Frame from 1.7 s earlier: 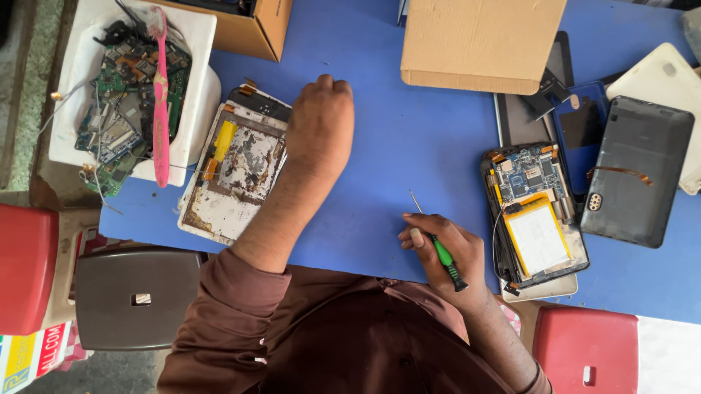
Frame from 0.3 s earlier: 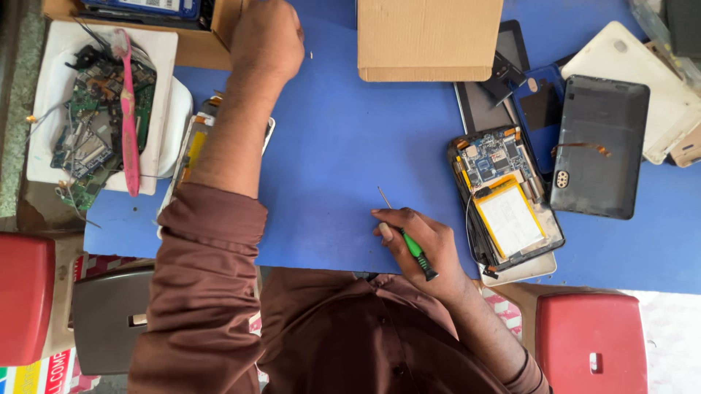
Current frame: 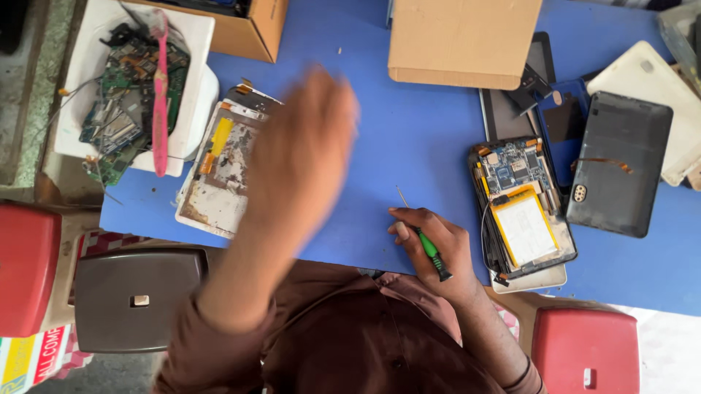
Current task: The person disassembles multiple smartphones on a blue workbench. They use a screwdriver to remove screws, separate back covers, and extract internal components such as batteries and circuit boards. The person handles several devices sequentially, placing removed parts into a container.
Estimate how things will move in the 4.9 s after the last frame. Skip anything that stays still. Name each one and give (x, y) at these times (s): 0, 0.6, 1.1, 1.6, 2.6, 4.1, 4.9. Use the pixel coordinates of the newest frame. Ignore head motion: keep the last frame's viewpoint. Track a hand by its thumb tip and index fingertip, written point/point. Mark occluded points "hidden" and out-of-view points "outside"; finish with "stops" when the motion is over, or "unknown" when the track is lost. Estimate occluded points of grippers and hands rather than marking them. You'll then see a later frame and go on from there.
green-handled screwdriver: (427, 244) (556, 301) (564, 292) (567, 283) (606, 308) (453, 244) (448, 252)
opened tablet with blue circuit board and yellow-edged battery: (521, 207) (521, 207) (521, 207) (525, 221) (532, 215) (383, 186) (366, 200)
left hand: (341, 123)/(336, 100) (317, 240)/(329, 234) (349, 251)/(355, 240) (352, 249)/(354, 239) (457, 233)/(456, 200) (339, 176)/(347, 173) (332, 186)/(329, 183)
right hand: (404, 227)/(397, 215) (510, 255)/(536, 246) (498, 281)/(578, 244) (500, 268)/(581, 242) (548, 274)/(607, 256) (420, 230)/(431, 209) (432, 232)/(437, 215)

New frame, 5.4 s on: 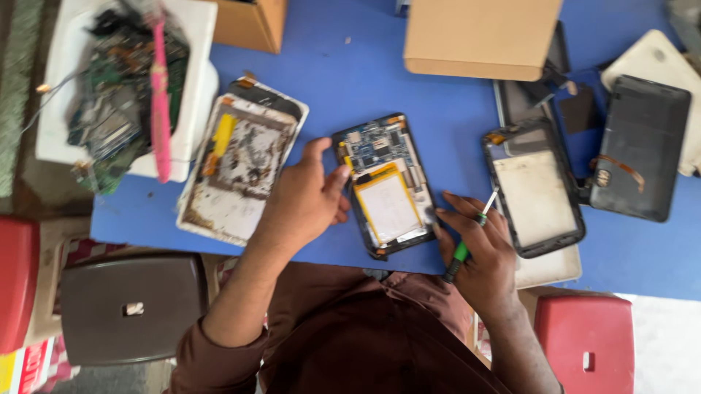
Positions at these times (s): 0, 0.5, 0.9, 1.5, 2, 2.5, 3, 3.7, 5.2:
green-handled screwdriver: (464, 247) (484, 256) (522, 257) (499, 234) (472, 207) (501, 210) (489, 202) (456, 199) (457, 203)
left hand: (347, 172)/(329, 147) (363, 219)/(360, 191) (367, 258)/(344, 260) (326, 247)/(310, 249) (341, 249)/(326, 246) (353, 248)/(341, 237) (361, 248)/(350, 231) (366, 171)/(344, 113) (342, 160)/(342, 120)
right hand: (439, 226)/(444, 211) (448, 229)/(458, 220) (499, 239)/(500, 215) (479, 233)/(469, 193) (439, 192)/(445, 169) (513, 225)/(488, 165) (464, 174)/(468, 169) (429, 185)/(433, 177) (428, 187)/(434, 183)

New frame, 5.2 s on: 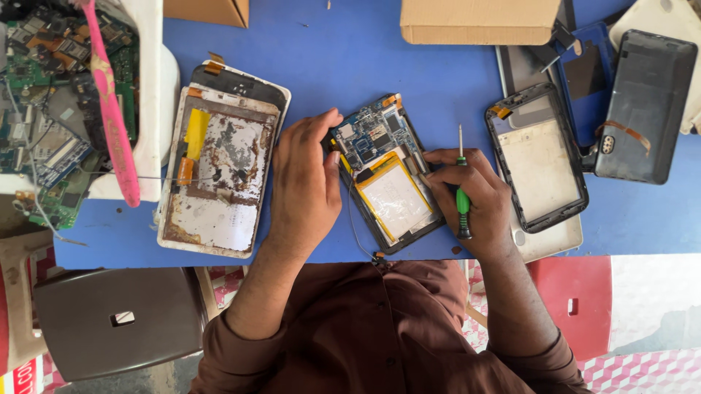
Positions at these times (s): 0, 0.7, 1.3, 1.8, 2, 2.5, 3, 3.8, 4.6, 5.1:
green-handled screwdriver: (462, 197) (472, 198) (479, 197) (470, 201) (473, 199) (460, 200) (458, 198) (476, 191) (462, 191) (474, 187)
opened tablet with blue circuit board and yellow-edged battery: (387, 174) (392, 176) (391, 176) (387, 179) (385, 179) (384, 177) (386, 177) (391, 174) (390, 175) (401, 179)
left hand: (334, 155)/(332, 112) (355, 158)/(332, 108) (354, 160)/(335, 110) (334, 152)/(324, 106) (328, 148)/(319, 106) (336, 153)/(325, 107) (348, 160)/(331, 110) (368, 172)/(341, 112) (370, 171)/(355, 111) (407, 163)/(422, 141)
right hand: (429, 179)/(437, 175) (441, 180)/(442, 178) (453, 175)/(451, 174) (438, 181)/(441, 176) (437, 177)/(443, 173) (417, 186)/(436, 168) (420, 181)/(432, 170) (438, 174)/(454, 161) (421, 179)/(436, 170) (432, 177)/(450, 163)

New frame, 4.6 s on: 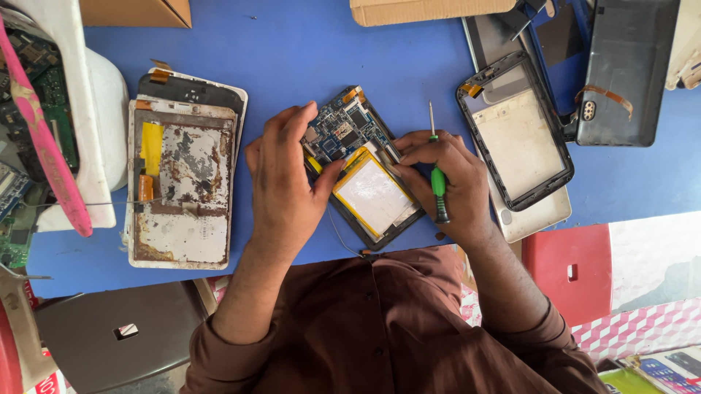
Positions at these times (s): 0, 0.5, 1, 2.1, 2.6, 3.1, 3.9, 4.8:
green-handled screwdriver: (438, 178) (450, 173) (443, 175) (448, 169) (448, 143) (442, 129) (447, 132) (428, 168)
opened tablet with blue circuit board and yellow-edged battery: (360, 169) (373, 171) (368, 169) (372, 159) (377, 156) (380, 151) (376, 149) (371, 148)
left hand: (341, 165)/(312, 105) (378, 153)/(391, 129) (386, 131)/(388, 121) (396, 148)/(382, 149) (388, 139)/(381, 142) (391, 133)/(388, 132) (389, 136)/(383, 137) (400, 155)/(386, 136)
right hand: (395, 169)/(408, 159) (406, 166)/(422, 150) (398, 166)/(418, 152) (414, 160)/(422, 154) (414, 134)/(419, 128) (408, 120)/(409, 109) (410, 117)/(416, 110) (403, 145)/(407, 128)

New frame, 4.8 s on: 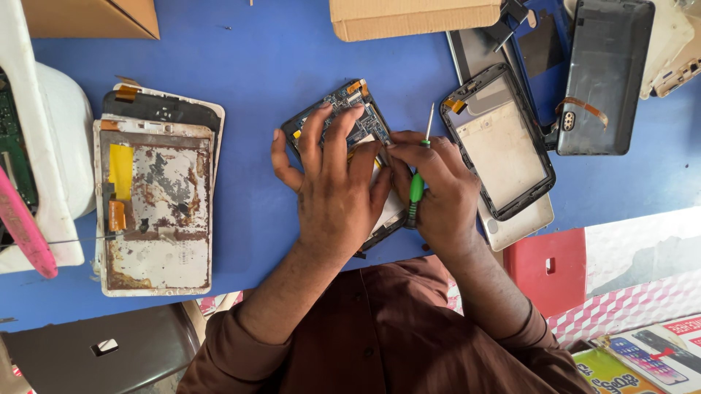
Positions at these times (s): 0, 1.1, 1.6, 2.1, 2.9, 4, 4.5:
green-handled screwdriver: (417, 184) (427, 190) (437, 187) (429, 194) (412, 197) (440, 194) (471, 193)
left hand: (388, 169)/(373, 150) (391, 167)/(373, 150) (391, 165)/(375, 151) (390, 166)/(374, 151) (384, 158)/(376, 161) (391, 158)/(387, 154) (381, 156)/(374, 158)
right hand: (391, 160)/(395, 144) (398, 166)/(405, 158) (407, 164)/(411, 157) (400, 172)/(407, 164) (397, 177)/(400, 169) (419, 163)/(426, 163) (454, 164)/(447, 138)

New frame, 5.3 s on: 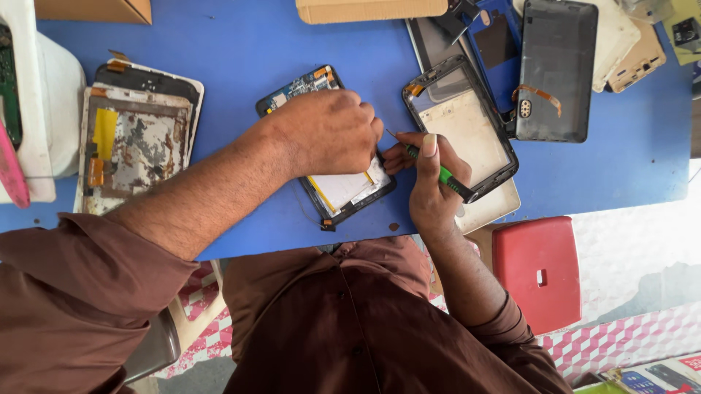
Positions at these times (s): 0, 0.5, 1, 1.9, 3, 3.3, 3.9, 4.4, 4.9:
green-handled screwdriver: (439, 172) (439, 171) (439, 171) (437, 169) (431, 166) (427, 169) (431, 165) (421, 164) (420, 159)
opened tablet with blue circuit board and yellow-edged battery: (326, 146) (333, 143) (332, 144) (332, 143) (350, 138) (345, 145) (355, 140) (330, 141) (325, 140)
left hand: (337, 133)/(329, 138) (344, 147)/(342, 144) (340, 145)/(339, 142) (348, 130)/(335, 138) (357, 124)/(352, 128) (345, 132)/(349, 134) (343, 125)/(345, 125) (361, 123)/(343, 124) (353, 116)/(331, 123)
right hand: (432, 140)/(401, 137) (430, 138)/(402, 138) (431, 137)/(402, 139) (427, 135)/(402, 136) (417, 139)/(406, 137) (408, 140)/(404, 139) (418, 140)/(412, 139) (402, 133)/(388, 132) (400, 127)/(387, 128)

